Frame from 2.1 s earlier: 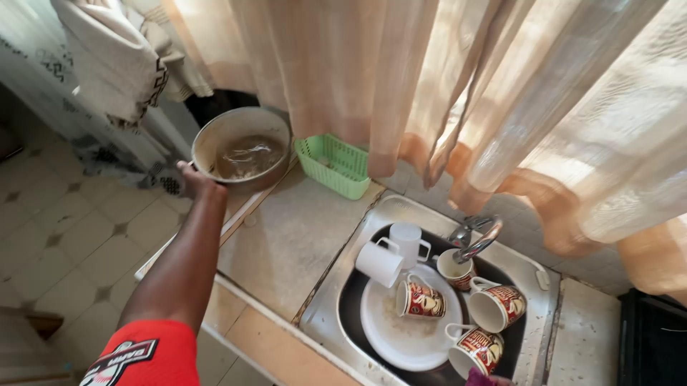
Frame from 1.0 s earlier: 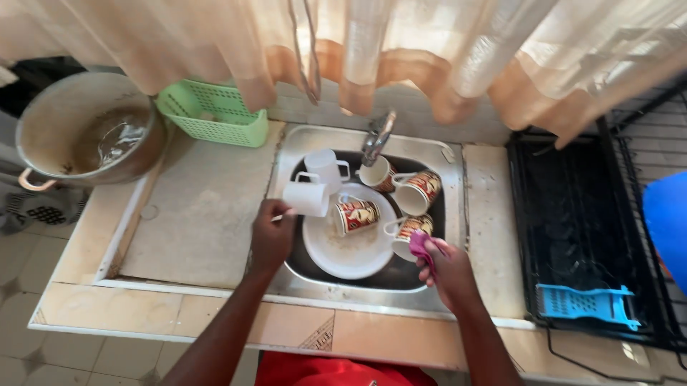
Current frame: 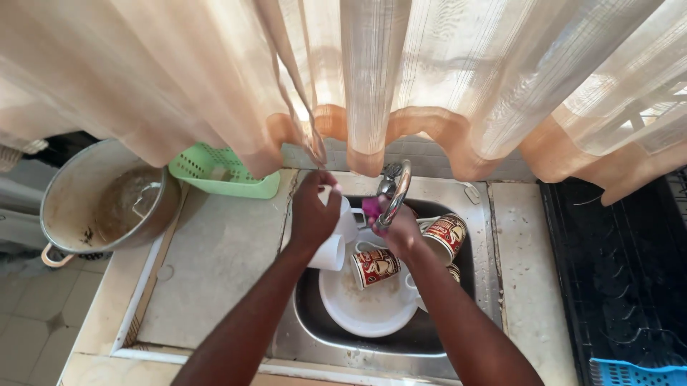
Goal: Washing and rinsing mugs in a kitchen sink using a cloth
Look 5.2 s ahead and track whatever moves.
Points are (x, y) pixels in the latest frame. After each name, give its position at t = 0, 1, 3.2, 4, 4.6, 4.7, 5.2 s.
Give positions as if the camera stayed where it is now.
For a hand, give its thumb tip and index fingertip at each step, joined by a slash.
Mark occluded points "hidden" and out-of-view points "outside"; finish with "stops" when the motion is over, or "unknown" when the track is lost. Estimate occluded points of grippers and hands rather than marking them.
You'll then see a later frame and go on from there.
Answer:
purple dishcloth: (371, 207) (380, 236) (411, 222) (378, 231) (375, 230) (377, 252) (386, 217)
small pale soap bar: (218, 172) hidden (364, 218) hidden hidden hidden (379, 244)
left hand: (336, 188)/(334, 184) (239, 162)/(234, 163) (368, 216)/(368, 200) (377, 238)/(385, 239) (369, 221)/(376, 215) (369, 223)/(374, 215) (372, 231)/(379, 221)
right hand: (382, 198)/(375, 201) (388, 237)/(387, 229) (421, 218)/(414, 210) (387, 243)/(386, 234) (366, 234)/(363, 246) (368, 240)/(371, 240) (380, 246)/(395, 231)

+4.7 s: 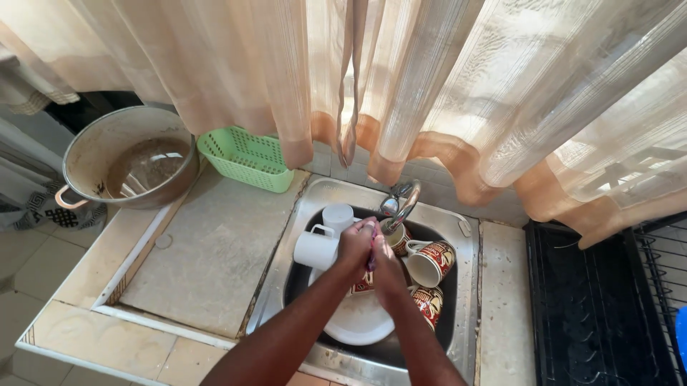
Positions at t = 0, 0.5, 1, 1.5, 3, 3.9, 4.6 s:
purple dishcloth: (371, 247) (382, 221) (371, 244) (375, 222) (389, 245) (385, 246) (351, 261)
small pale soap bar: hidden (374, 242) (373, 240) (373, 237) (334, 255) (326, 264) hidden
left hand: (368, 222)/(372, 217) (368, 230)/(376, 223) (364, 224)/(367, 221) (359, 224)/(368, 219) (331, 241)/(336, 238) (321, 251)/(328, 252) (335, 257)/(347, 254)
right hand: (367, 233)/(367, 236) (373, 246)/(387, 236) (376, 234)/(367, 234) (377, 216)/(368, 220) (408, 237)/(391, 221) (408, 240)/(394, 231) (358, 279)/(354, 260)

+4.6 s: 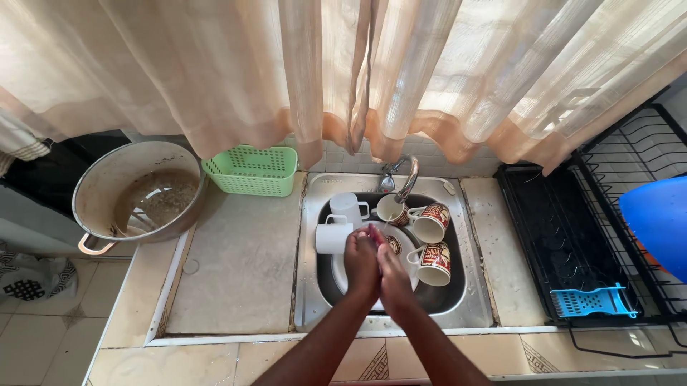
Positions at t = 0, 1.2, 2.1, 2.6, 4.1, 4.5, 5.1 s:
purple dishcloth: (376, 235) (376, 205) (412, 246) (418, 251) (462, 286) (446, 283) hidden
small pale soap bar: hidden (376, 210) (292, 182) (247, 167) (247, 167) hidden hidden
left hand: (364, 234)/(372, 229) (383, 213)/(385, 204) (269, 160)/(259, 169) (248, 176)/(239, 176) (392, 266)/(388, 231) (395, 242)/(377, 226) (380, 238)/(384, 241)
right hand: (387, 247)/(377, 234) (376, 222)/(375, 208) (429, 231)/(407, 233) (433, 233)/(412, 237) (470, 279)/(456, 272) (451, 279)/(444, 273) (392, 270)/(387, 256)

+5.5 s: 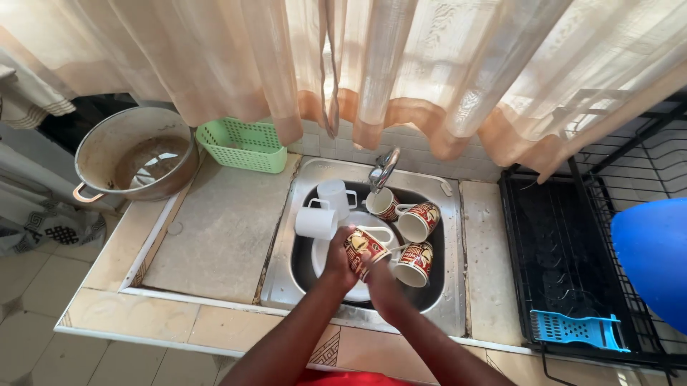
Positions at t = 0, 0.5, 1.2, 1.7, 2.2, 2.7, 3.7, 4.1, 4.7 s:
red patterned coffee mug: (365, 252) (370, 247) (366, 257) (361, 256) (375, 253) (372, 256) (370, 258) (380, 254) (371, 265)
left hand: (356, 226)/(360, 234) (365, 216)/(366, 229) (358, 232)/(363, 242) (354, 221)/(368, 243) (366, 235)/(370, 244) (358, 240)/(366, 237) (368, 235)/(364, 237) (361, 230)/(361, 257) (366, 235)/(365, 234)
right hand: (357, 247)/(356, 239) (365, 274)/(366, 266) (365, 283)/(359, 267) (367, 282)/(354, 272) (375, 263)/(374, 258) (358, 278)/(361, 262) (361, 284)/(357, 266) (369, 265)/(370, 264) (367, 261)/(365, 253)

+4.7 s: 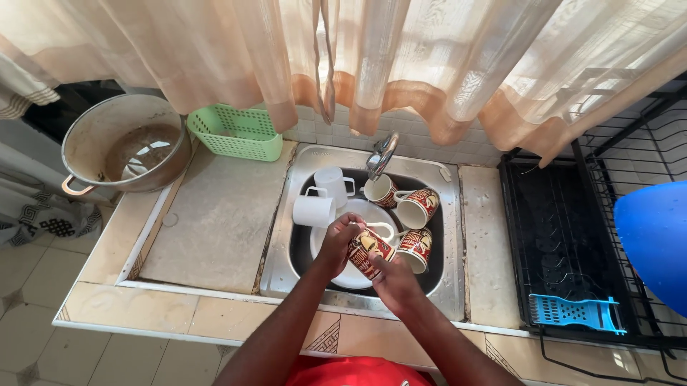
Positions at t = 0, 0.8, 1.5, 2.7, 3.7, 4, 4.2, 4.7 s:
red patterned coffee mug: (370, 253) (385, 260) (422, 274) (365, 241) (357, 236) (359, 241) stops
left hand: (364, 223)/(363, 222) (350, 170)/(350, 169) (377, 169)/(370, 169) (353, 221)/(365, 223) (344, 221)/(355, 224) stops
right hand: (366, 249)/(364, 241) (388, 274)/(382, 264) (427, 282)/(420, 273) (358, 263)/(357, 259) (346, 260)/(352, 242) (362, 263)/(352, 255) (355, 264)/(357, 262) (359, 261)/(358, 260)

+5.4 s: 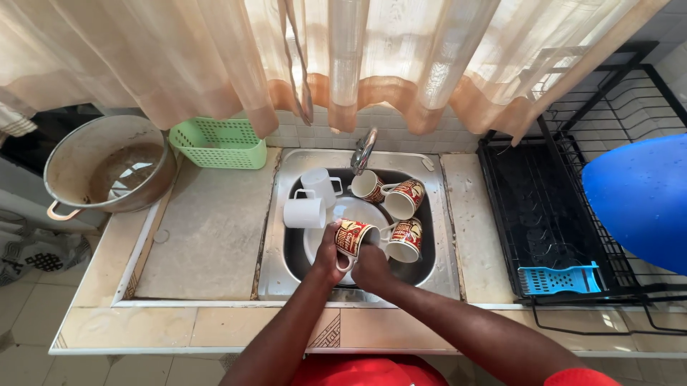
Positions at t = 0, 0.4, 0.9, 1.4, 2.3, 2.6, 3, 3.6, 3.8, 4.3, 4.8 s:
purple dishcloth: hidden hidden hidden hidden hidden hidden hidden (394, 257) (402, 248) (404, 219) (355, 232)
red patterned coffee mug: (355, 238) (358, 237) (365, 254) (361, 248) (366, 251) (366, 251) (369, 234) (361, 248) (363, 250) (363, 239) (359, 235)
left hand: (342, 219)/(349, 219) (332, 218)/(347, 222) (353, 231)/(360, 233) (341, 222)/(347, 218) (361, 227)/(366, 234) (357, 228)/(364, 235) (343, 222)/(364, 244) (344, 233)/(353, 224) (347, 231)/(378, 227) (350, 236)/(364, 222) (341, 219)/(354, 213)
right hand: (361, 264)/(357, 254) (345, 250)/(345, 236) (369, 272)/(360, 264) (350, 257)/(351, 251) (359, 274)/(367, 277) (352, 273)/(364, 277) (365, 252)/(362, 251) (371, 255)/(369, 267) (375, 253)/(371, 258) (406, 231)/(398, 221) (358, 247)/(352, 241)

